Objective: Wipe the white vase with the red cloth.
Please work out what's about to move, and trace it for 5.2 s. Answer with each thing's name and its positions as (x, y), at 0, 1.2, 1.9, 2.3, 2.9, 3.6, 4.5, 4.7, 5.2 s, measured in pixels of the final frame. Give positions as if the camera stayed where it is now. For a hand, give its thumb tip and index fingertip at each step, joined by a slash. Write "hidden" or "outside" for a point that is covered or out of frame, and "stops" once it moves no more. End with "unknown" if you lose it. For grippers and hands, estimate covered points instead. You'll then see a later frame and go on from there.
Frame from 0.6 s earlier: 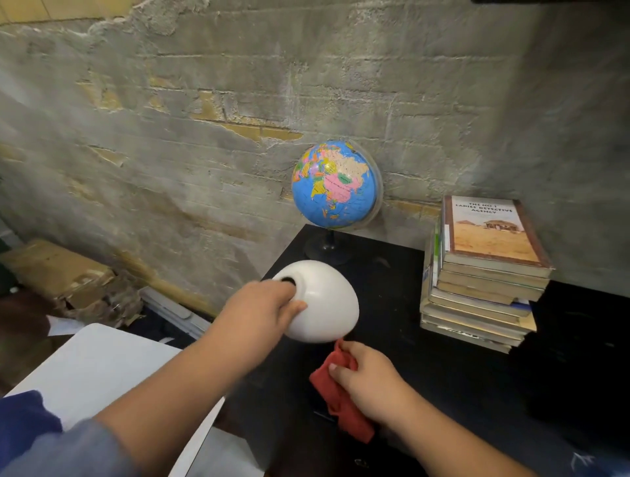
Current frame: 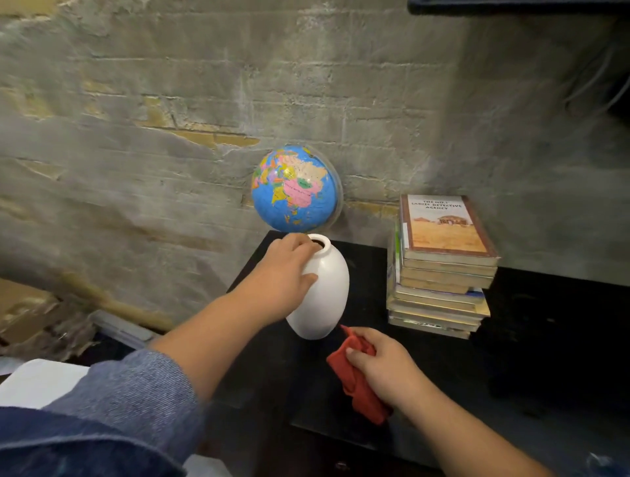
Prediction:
white ceramic vase: (319, 288) (302, 278) (313, 283) (319, 282) (332, 275) (360, 241) stops
red cloth: (356, 377) (305, 267) (317, 272) (347, 282) (406, 343) (429, 353) (299, 362) (201, 396) outside
left hand: (315, 273)/(319, 243) (311, 316)/(286, 285) (293, 250)/(324, 234) (289, 249)/(325, 233) (326, 312)/(301, 289) (362, 270)/(356, 271) (302, 365)/(295, 351) (183, 391)/(183, 379) outside
right hand: (345, 346)/(343, 325) (304, 277)/(299, 239) (314, 275)/(310, 255) (346, 286)/(338, 252) (402, 322)/(399, 291) (422, 329)/(417, 298) (313, 337)/(296, 317) (258, 353)/(243, 348) (219, 337)/(205, 337)

